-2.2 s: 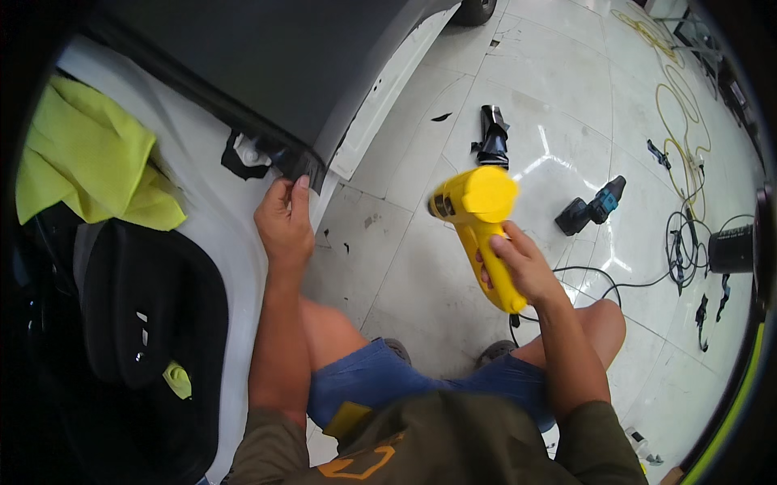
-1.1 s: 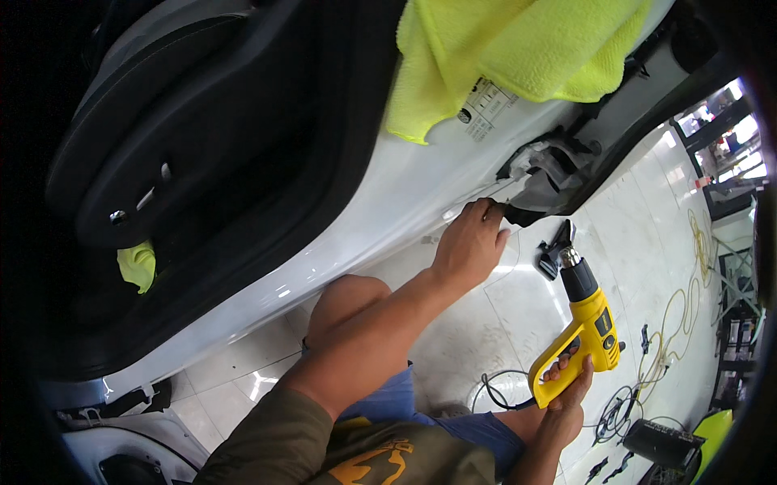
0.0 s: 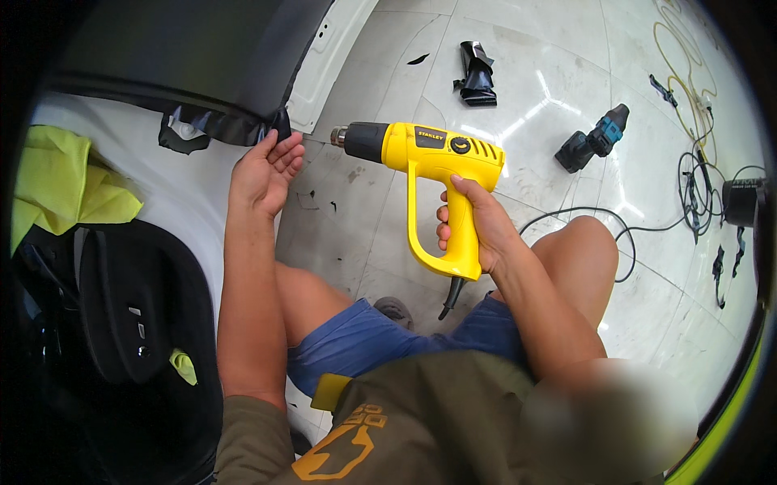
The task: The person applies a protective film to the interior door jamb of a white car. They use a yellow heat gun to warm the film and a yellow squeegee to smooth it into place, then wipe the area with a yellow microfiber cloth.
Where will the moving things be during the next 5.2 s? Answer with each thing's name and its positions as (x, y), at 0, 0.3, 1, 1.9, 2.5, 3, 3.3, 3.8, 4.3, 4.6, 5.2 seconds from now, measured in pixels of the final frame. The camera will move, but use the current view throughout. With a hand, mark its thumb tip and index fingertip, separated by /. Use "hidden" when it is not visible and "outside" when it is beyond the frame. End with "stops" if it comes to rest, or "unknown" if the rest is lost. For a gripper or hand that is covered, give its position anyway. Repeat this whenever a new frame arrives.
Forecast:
yellow heat gun: (435, 155) (438, 155) (443, 153) (449, 149) (455, 186) stops
yellow squeegee: (330, 392) (330, 392) (330, 392) (330, 392) (337, 375) (332, 148) (348, 152) (308, 117) (298, 99) (299, 95) (296, 116)
left hand: (274, 132)/(287, 137) (266, 131)/(274, 129) (269, 139)/(275, 153) (301, 141)/(285, 143) (334, 376)/(326, 351) (263, 158)/(243, 152) (267, 142)/(268, 146) (266, 146)/(266, 152) (267, 147)/(262, 150) (262, 146)/(259, 146) (260, 144)/(257, 145)
right hand: (455, 178)/(447, 196) (454, 178)/(443, 199) (455, 176)/(448, 194) (461, 178)/(466, 161) (402, 202)/(403, 183) (329, 157)/(329, 144) (349, 147)/(353, 131) (308, 114)/(301, 118) (296, 96)/(294, 106) (293, 96)/(295, 100) (297, 106)/(304, 103)

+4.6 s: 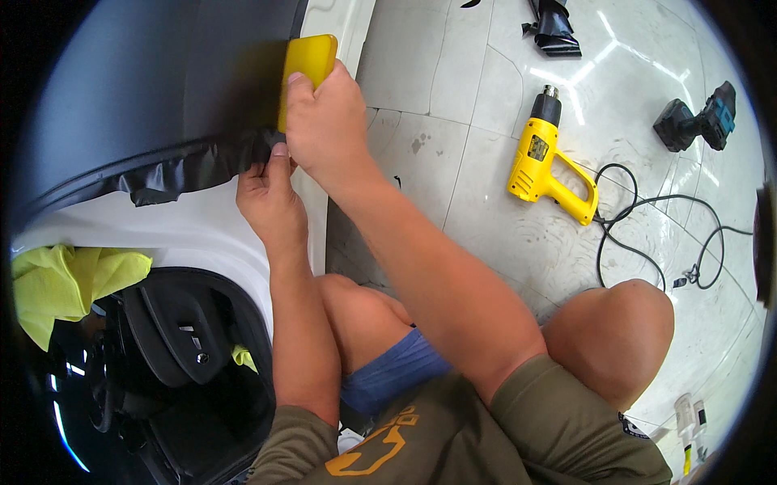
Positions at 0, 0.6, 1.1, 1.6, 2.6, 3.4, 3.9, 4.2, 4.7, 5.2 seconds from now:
yellow heat gun: (538, 154) (538, 154) (538, 154) (538, 154) (538, 154) (538, 154) (538, 154) (538, 154) (536, 157) (521, 118)
yellow squeegee: (307, 73) (311, 101) (312, 91) (323, 130) (140, 162) hidden hidden (356, 229) (345, 276) (149, 401)
left hand: (278, 147)/(276, 144) (274, 145)/(274, 144) (272, 157)/(270, 151) (271, 143)/(260, 132) (202, 148)/(188, 120) unknown
right hand: (297, 77)/(305, 79) (308, 89)/(320, 79) (308, 79)/(324, 73) (314, 138)/(322, 116) (172, 140)/(179, 117) unknown

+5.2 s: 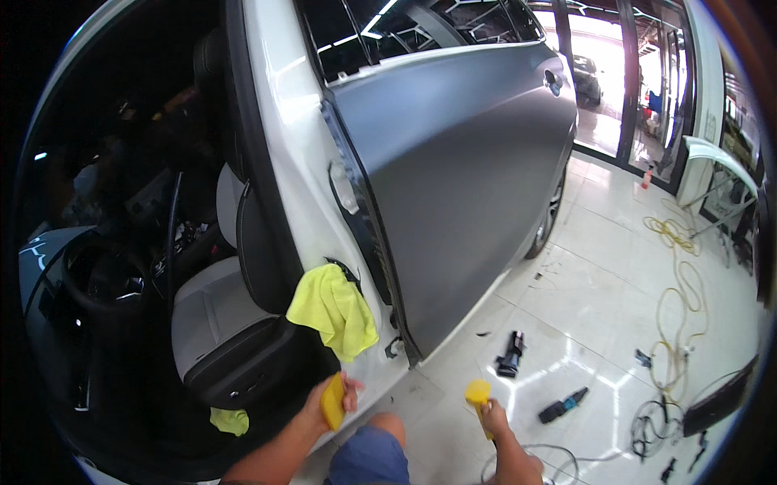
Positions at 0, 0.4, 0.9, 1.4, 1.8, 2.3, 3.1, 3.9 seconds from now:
yellow heat gun: (480, 396) (564, 382) (582, 313) (560, 191) (543, 209) (525, 238) (499, 217) (484, 270)
yellow squeegee: (333, 401) (353, 291) (385, 281) (338, 311) (338, 391) (347, 388) (345, 397) (345, 411)
left hand: (339, 374)/(359, 387) (361, 231)/(359, 214) (382, 224)/(377, 208) (333, 255)/(337, 246) (338, 342)/(342, 335) (353, 337)/(358, 333) (357, 348)/(361, 344) (366, 368)/(371, 362)
right hand: (481, 405)/(489, 400) (544, 443)/(570, 411) (571, 442)/(589, 400) (585, 330)/(583, 300) (571, 350)/(577, 313) (563, 367)/(574, 321) (550, 351)/(559, 308) (511, 392)/(527, 364)

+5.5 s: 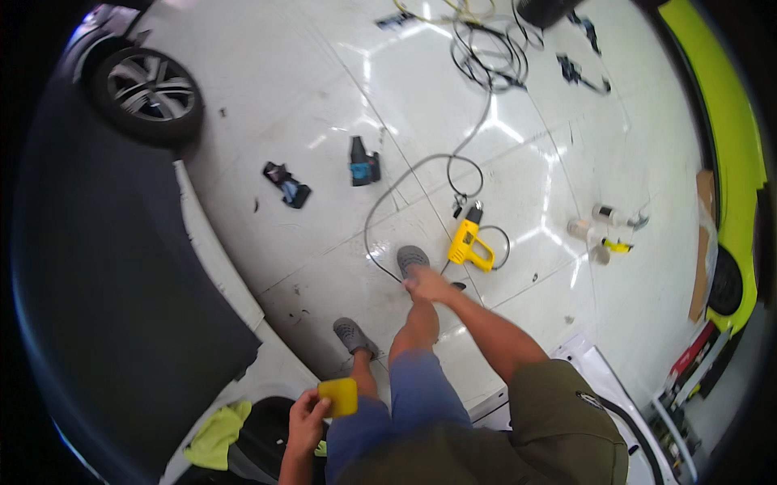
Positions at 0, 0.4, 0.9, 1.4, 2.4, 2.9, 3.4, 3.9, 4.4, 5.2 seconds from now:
yellow squeegee: (338, 396) (242, 453) (205, 457) (177, 227) (126, 407) (154, 470) stops
left hand: (328, 400)/(329, 393) (237, 462)/(233, 444) (264, 459)/(263, 454) (472, 448)/(478, 433) (196, 483)/(195, 475) (168, 470)/(157, 466) (163, 471)/(153, 469) (164, 471)/(155, 467) (161, 471)/(151, 468) (158, 466)/(143, 459)
right hand: (406, 284)/(407, 268) (240, 456)/(230, 435) (191, 463)/(191, 453) (183, 256)/(191, 239) (110, 401)/(110, 372) (159, 469)/(148, 468) stops

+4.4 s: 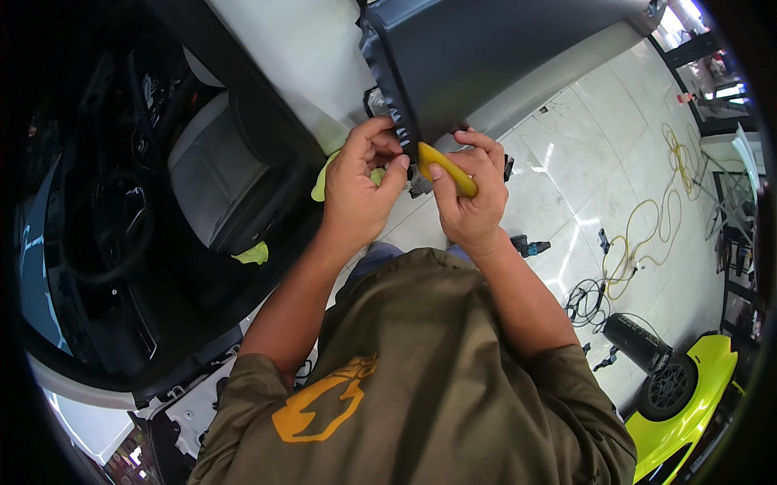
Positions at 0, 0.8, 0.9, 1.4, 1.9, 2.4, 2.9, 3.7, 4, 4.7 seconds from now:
yellow squeegee: (446, 170) (448, 173) (447, 172) (440, 175) (450, 173) (486, 164) (482, 148) (444, 163) stops
left hand: (404, 157)/(392, 124) (410, 152)/(397, 106) (410, 158)/(400, 110) (408, 155)/(406, 115) (417, 146)/(418, 119) (418, 190)/(391, 141) (415, 150)/(387, 105) (406, 138)/(388, 99) (401, 138)/(387, 102) (408, 140)/(386, 95)
right hand: (432, 166)/(442, 160) (439, 167)/(447, 161) (440, 166)/(448, 161) (434, 168)/(439, 162) (451, 164)/(457, 158) (454, 162)/(483, 125) (432, 146)/(472, 101) (440, 146)/(450, 137) stops

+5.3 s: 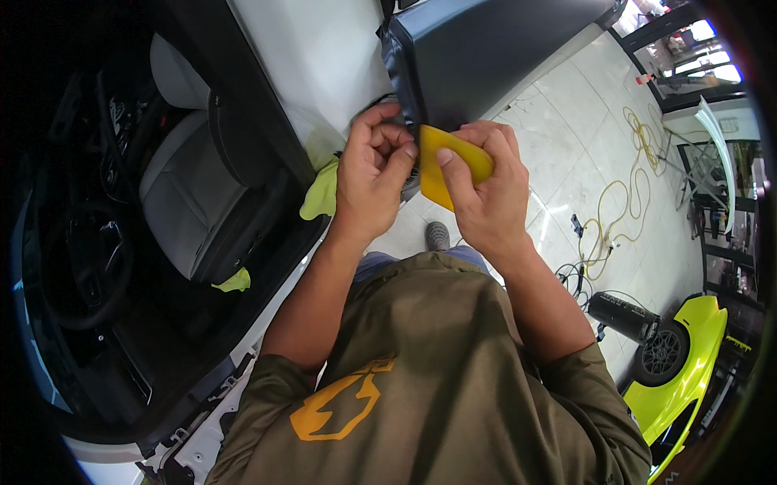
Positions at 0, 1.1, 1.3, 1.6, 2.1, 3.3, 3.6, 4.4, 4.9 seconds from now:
yellow squeegee: (452, 166) (490, 142) (491, 144) (489, 154) (495, 117) (479, 95) (480, 79) (484, 162) (456, 178)
left hand: (413, 147)/(397, 108) (429, 144)/(427, 115) (429, 145)/(428, 113) (431, 154)/(432, 117) (432, 147)/(434, 125) (389, 133)/(392, 109) (382, 163)/(386, 140) (336, 223)/(339, 206) (309, 269)/(309, 256)
right hand: (446, 154)/(456, 138) (440, 140)/(470, 98) (442, 141)/(474, 100) (445, 151)/(474, 111) (438, 118)/(473, 78) (424, 100)/(463, 56) (424, 87)/(461, 41) (435, 155)/(477, 134) (418, 176)/(452, 168)

